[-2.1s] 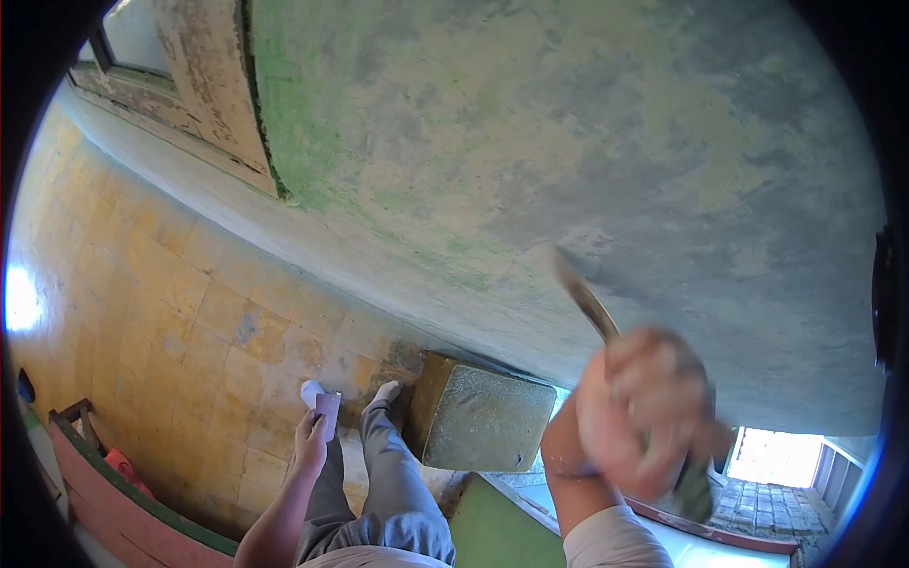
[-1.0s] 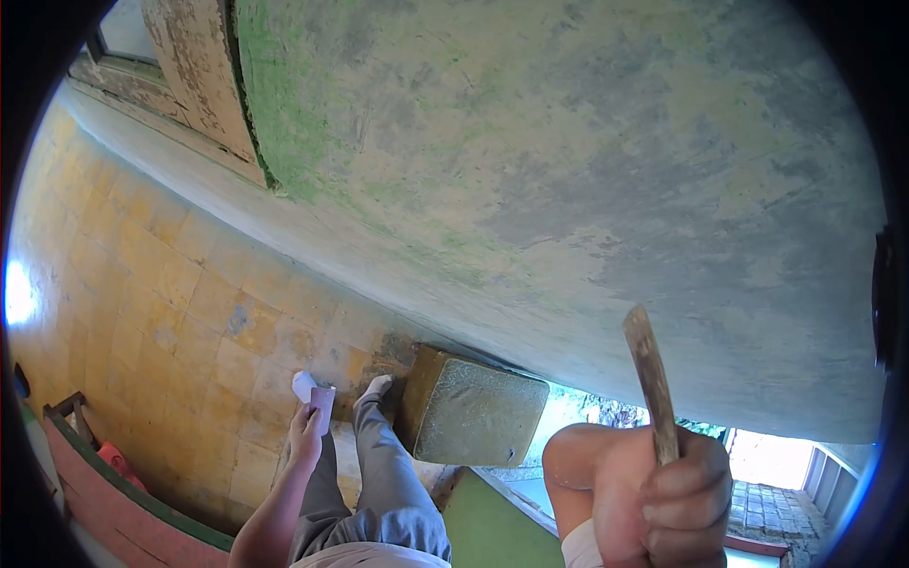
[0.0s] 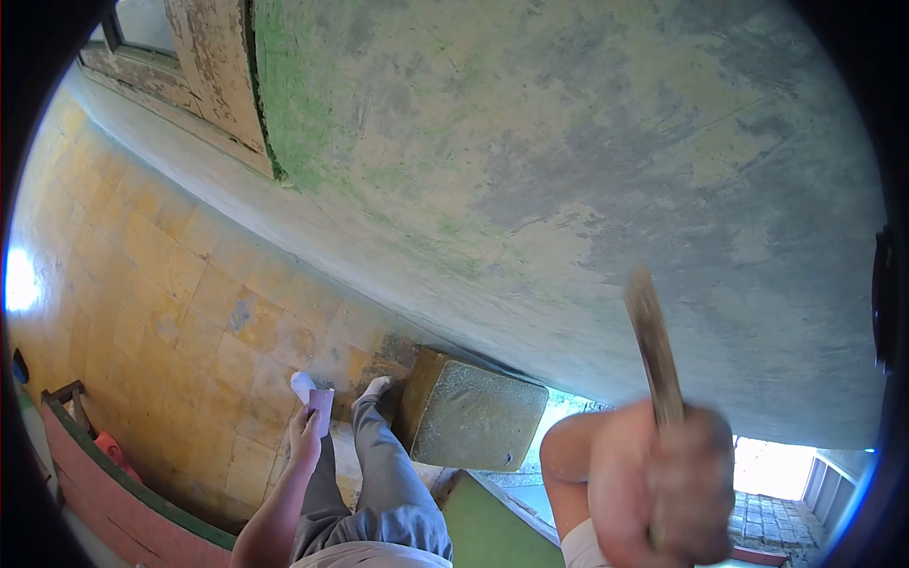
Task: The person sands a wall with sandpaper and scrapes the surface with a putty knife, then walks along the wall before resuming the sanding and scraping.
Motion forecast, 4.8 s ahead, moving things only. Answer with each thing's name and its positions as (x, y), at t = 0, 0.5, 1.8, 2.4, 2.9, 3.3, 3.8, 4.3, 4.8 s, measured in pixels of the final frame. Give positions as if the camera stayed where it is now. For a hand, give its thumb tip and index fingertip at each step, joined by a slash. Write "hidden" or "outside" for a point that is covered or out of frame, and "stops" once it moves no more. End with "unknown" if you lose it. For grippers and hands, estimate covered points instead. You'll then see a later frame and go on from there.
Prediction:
metal putty knife: (668, 405) (639, 377) (648, 371) (643, 367) (626, 349) (625, 340) (447, 396) (473, 489) (527, 444)
purple sandpaper sheet: (321, 412) (326, 412) (325, 410) (325, 410) (321, 408) (318, 405) (299, 364) (647, 178) (412, 193)
left hand: (316, 413)/(321, 408) (321, 415)/(326, 411) (321, 413)/(325, 408) (322, 414)/(326, 411) (319, 411)/(323, 403) (315, 409)/(319, 400) (303, 383)/(305, 366) (621, 286)/(682, 200) (438, 271)/(453, 188)
right hand: outside/(661, 546) (661, 552)/(654, 499) (677, 545)/(663, 498) (677, 546)/(672, 496) (637, 519)/(638, 469) (668, 516)/(651, 463) (425, 410)/(448, 386) (462, 494)/(474, 492) (512, 449)/(525, 446)

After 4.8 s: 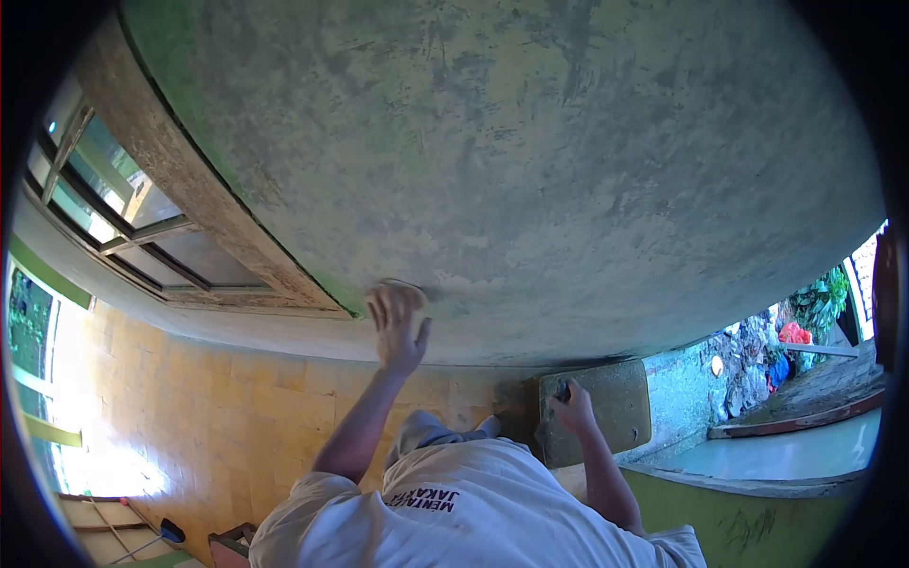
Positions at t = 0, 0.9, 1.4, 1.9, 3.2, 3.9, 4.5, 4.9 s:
metal putty knife: (562, 392) (461, 369) (466, 324) (465, 308) (445, 291) (463, 315) (473, 329) (454, 299)
purple sandpaper sheet: (398, 297) (298, 242) (301, 241) (301, 241) (300, 243) (301, 241) (301, 241) hidden
left hand: (428, 318)/(409, 287) (351, 261)/(306, 228) stops
right hand: (552, 399)/(563, 394) (453, 364)/(451, 364) (458, 322)/(469, 335) (456, 310)/(465, 323) (435, 287)/(442, 305) (453, 311)/(457, 328) (461, 324)/(463, 337) (444, 297)/(452, 312)

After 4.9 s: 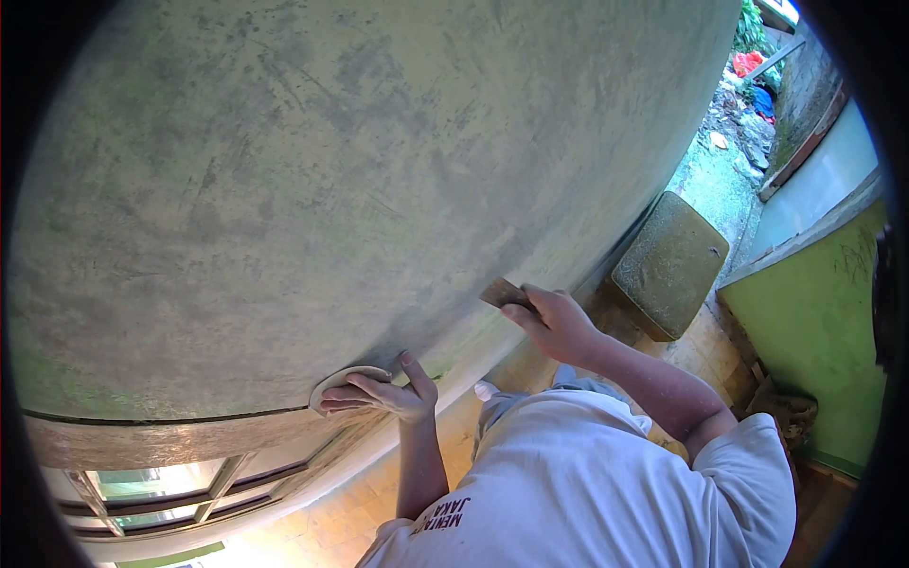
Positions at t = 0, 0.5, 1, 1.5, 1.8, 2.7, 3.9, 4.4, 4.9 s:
metal putty knife: (520, 301) (493, 314) (517, 315) (507, 309) (533, 317) (541, 326) (523, 321) (532, 317) (551, 329)
right hand: (512, 309)/(528, 313) (482, 326)/(496, 326) (508, 321)/(524, 327) (498, 317)/(510, 320) (519, 319)/(532, 328) (526, 325)/(539, 336) (510, 330)/(520, 336) (519, 323)/(530, 331) (538, 311)/(546, 337)

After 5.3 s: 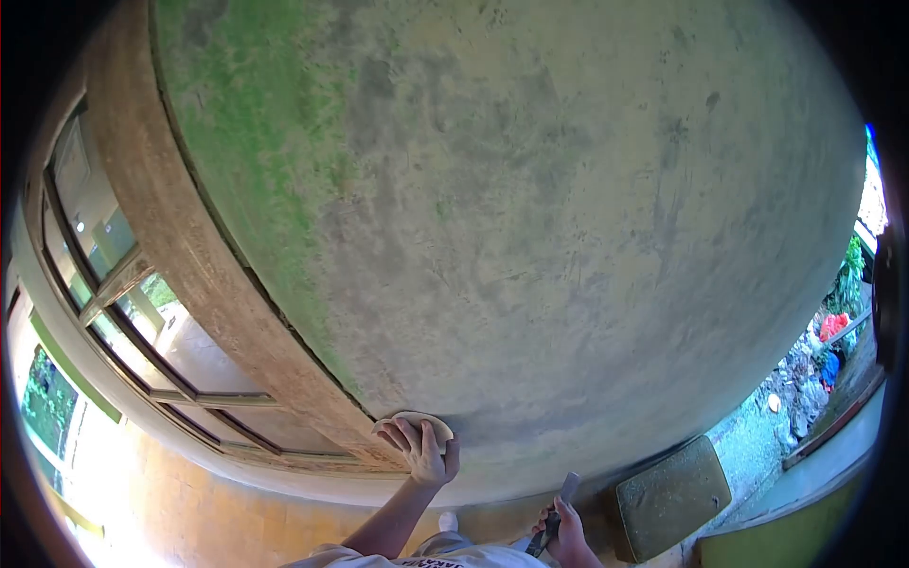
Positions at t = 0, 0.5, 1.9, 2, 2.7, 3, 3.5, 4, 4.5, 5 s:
metal putty knife: (555, 515) (552, 554) outside (601, 565) (583, 483) (569, 476) (561, 462) (564, 466) (571, 477) (557, 484)
purple sandpaper sheet: (415, 430) (410, 430) (434, 554) (461, 545) (454, 552) (444, 521) (448, 499) (459, 498) (467, 497) (456, 500)
left hand: (450, 437)/(423, 420) (430, 450)/(421, 427) (429, 562)/(426, 547) (459, 553)/(454, 538) (457, 560)/(449, 549) (446, 532)/(438, 518) (448, 513)/(448, 500) (460, 513)/(459, 498) (466, 512)/(467, 498) (454, 514)/(456, 501)
right hand: (560, 497)/(553, 506) (538, 555)/(534, 562) outside (594, 561)/(589, 556) (571, 474)/(568, 481) (555, 467)/(556, 474) (548, 449)/(549, 460) (549, 456)/(553, 466) (558, 467)/(562, 478) (541, 473)/(547, 483)

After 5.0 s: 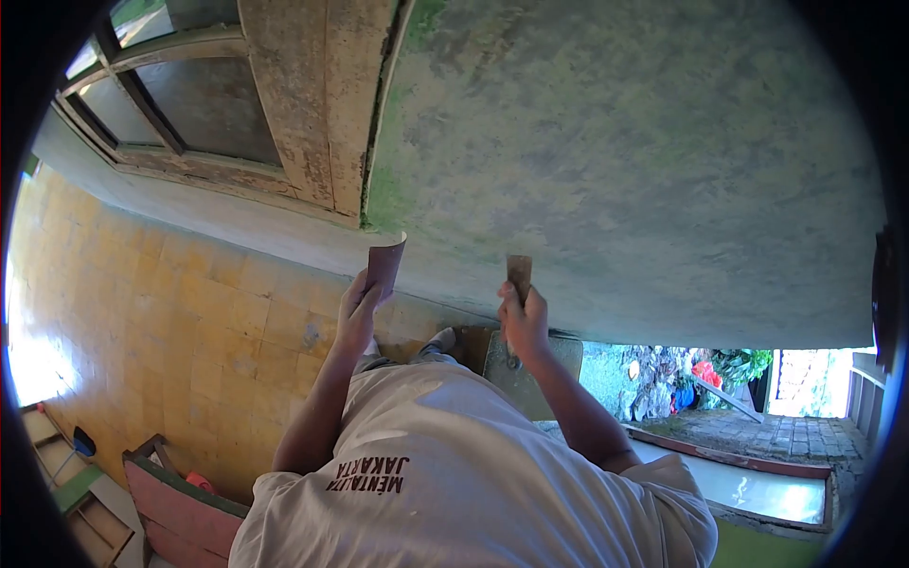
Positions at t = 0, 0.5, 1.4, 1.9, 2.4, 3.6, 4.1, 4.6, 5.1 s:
metal putty knife: (516, 302) (523, 294) (536, 276) (534, 279) (546, 266) (523, 278) (544, 275) (520, 288) (514, 307)
purple sandpaper sheet: (385, 267) (384, 263) (376, 267) (370, 268) (379, 271) (392, 282) (396, 281) (381, 275) (380, 278)
right hand: (508, 280)/(504, 295) (516, 266)/(512, 282) (525, 260)/(518, 275) (528, 257)/(520, 272) (537, 241)/(526, 259) (520, 253)/(513, 274) (536, 250)/(529, 271) (512, 266)/(505, 287) (506, 284)/(503, 303)

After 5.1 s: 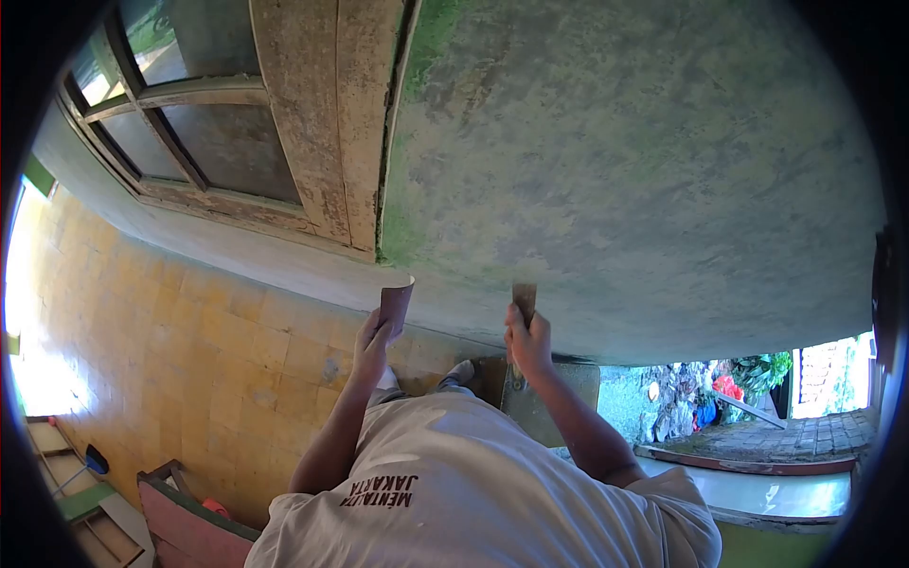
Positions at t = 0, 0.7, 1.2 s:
metal putty knife: (521, 328) (500, 351) (584, 357)
purple sandpaper sheet: (395, 307) (389, 315) (403, 262)
left hand: (389, 324)/(394, 308) (383, 335)/(383, 318) (418, 286)/(399, 265)
right hand: (512, 306)/(510, 325) (501, 326)/(492, 340) (573, 371)/(566, 373)

